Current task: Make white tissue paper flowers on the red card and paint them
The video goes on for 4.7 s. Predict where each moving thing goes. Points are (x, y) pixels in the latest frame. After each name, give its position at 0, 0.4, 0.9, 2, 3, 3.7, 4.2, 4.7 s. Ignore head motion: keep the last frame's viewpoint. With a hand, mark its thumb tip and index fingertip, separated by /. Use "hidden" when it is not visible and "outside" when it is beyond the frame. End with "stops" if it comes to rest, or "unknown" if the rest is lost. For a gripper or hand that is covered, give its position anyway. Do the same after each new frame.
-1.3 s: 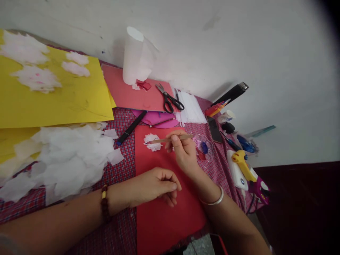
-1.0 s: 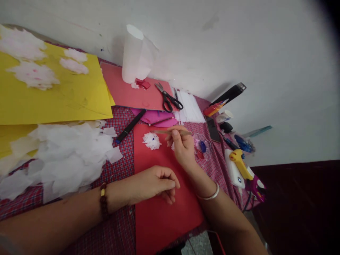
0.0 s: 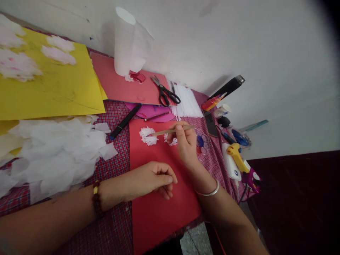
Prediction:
wooden painting stick: (171, 131) (174, 128) (213, 124) (223, 139) (181, 136) (178, 134) (205, 128) (235, 139)
left hand: (174, 180)/(175, 183) (176, 180)/(175, 184) (177, 181)/(174, 184) (178, 178)/(174, 184) (177, 180)/(175, 182) (177, 180)/(175, 183) (179, 178)/(174, 183) (171, 179)/(164, 182)
right hand: (177, 125)/(170, 129) (182, 122)/(174, 127) (220, 120)/(210, 123) (230, 132)/(223, 137) (184, 130)/(176, 137) (185, 128)/(177, 132) (211, 123)/(200, 128) (243, 129)/(233, 136)

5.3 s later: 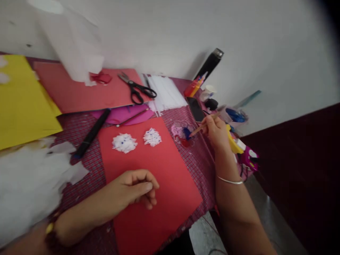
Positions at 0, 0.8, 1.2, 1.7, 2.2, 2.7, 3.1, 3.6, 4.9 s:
wooden painting stick: (203, 127) (151, 138) (153, 136) (145, 145) (140, 146) (146, 147) (153, 138) (155, 141) (201, 122)
right hand: (207, 114)/(203, 123) (155, 137)/(149, 138) (156, 136)/(149, 136) (150, 142)/(142, 143) (143, 149)/(131, 147) (149, 147)/(138, 148) (156, 138)/(148, 140) (158, 137)/(151, 140) (207, 111)/(200, 119)

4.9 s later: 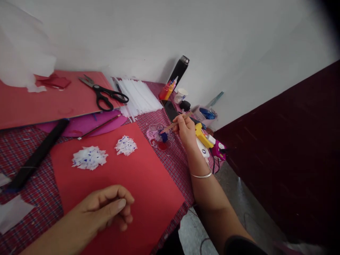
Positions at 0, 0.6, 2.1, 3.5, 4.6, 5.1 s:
wooden painting stick: (175, 124) (177, 124) (130, 152) (115, 150) (134, 149) (140, 148)
left hand: (127, 198)/(129, 205) (130, 199)/(131, 206) (131, 200)/(132, 205) (130, 201)/(132, 204) (132, 197)/(132, 201) (136, 218)/(141, 227)
right hand: (179, 114)/(175, 122) (176, 116)/(174, 124) (130, 154)/(118, 153) (114, 156)/(101, 153) (135, 143)/(130, 151) (139, 139)/(137, 150)

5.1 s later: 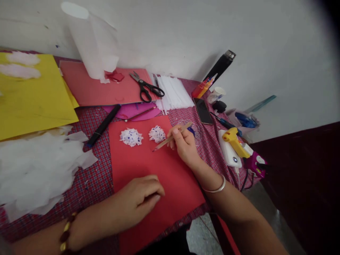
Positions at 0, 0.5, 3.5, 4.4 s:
wooden painting stick: (172, 137) (184, 127) (203, 145) (199, 143)
left hand: (159, 195)/(162, 204) (161, 207)/(164, 211) outside/(103, 239) outside/(100, 241)
right hand: (173, 128)/(168, 138) (187, 126)/(174, 123) (198, 152)/(195, 140) (204, 148)/(202, 137)

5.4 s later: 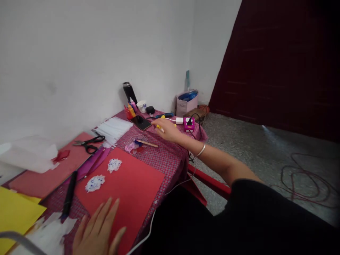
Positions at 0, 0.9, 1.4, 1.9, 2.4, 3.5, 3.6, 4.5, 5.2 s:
yellow hot glue gun: (162, 123) (160, 105) (114, 175) (118, 178) (116, 170) (120, 172) (119, 173) (120, 177) (147, 191)
left hand: (115, 224)/(115, 203) (154, 210)/(150, 181) (154, 205)/(149, 181) (152, 204)/(148, 181) (151, 202)/(149, 179) (144, 204)/(141, 213) (134, 205)/(136, 212) (110, 233)/(112, 214) (149, 225)/(157, 203)
right hand: (156, 129)/(150, 126) (154, 112)/(155, 106) (107, 186)/(114, 194) (113, 179)/(121, 191) (117, 172)/(118, 181) (115, 174)/(117, 183) (114, 176)/(117, 184) (118, 187)/(120, 185) (136, 197)/(136, 195)

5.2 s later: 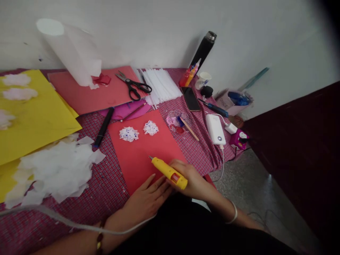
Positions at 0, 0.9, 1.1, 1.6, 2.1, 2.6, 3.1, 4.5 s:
yellow hot glue gun: (169, 172) (159, 161) (160, 160) (162, 159) (161, 159) (158, 159) (156, 161) (155, 161)
left hand: (159, 198)/(174, 188) (163, 198)/(175, 187) (163, 197)/(175, 189) (165, 199)/(175, 188) (166, 200)/(175, 189) (165, 199)/(175, 189) (164, 198)/(176, 189) (172, 180)/(171, 174)
right hand: (168, 179)/(168, 177) (156, 170)/(163, 166) (157, 168)/(165, 166) (158, 168)/(163, 166) (157, 168)/(161, 166) (154, 168)/(161, 166) (153, 172)/(155, 170) (173, 165)/(159, 155)

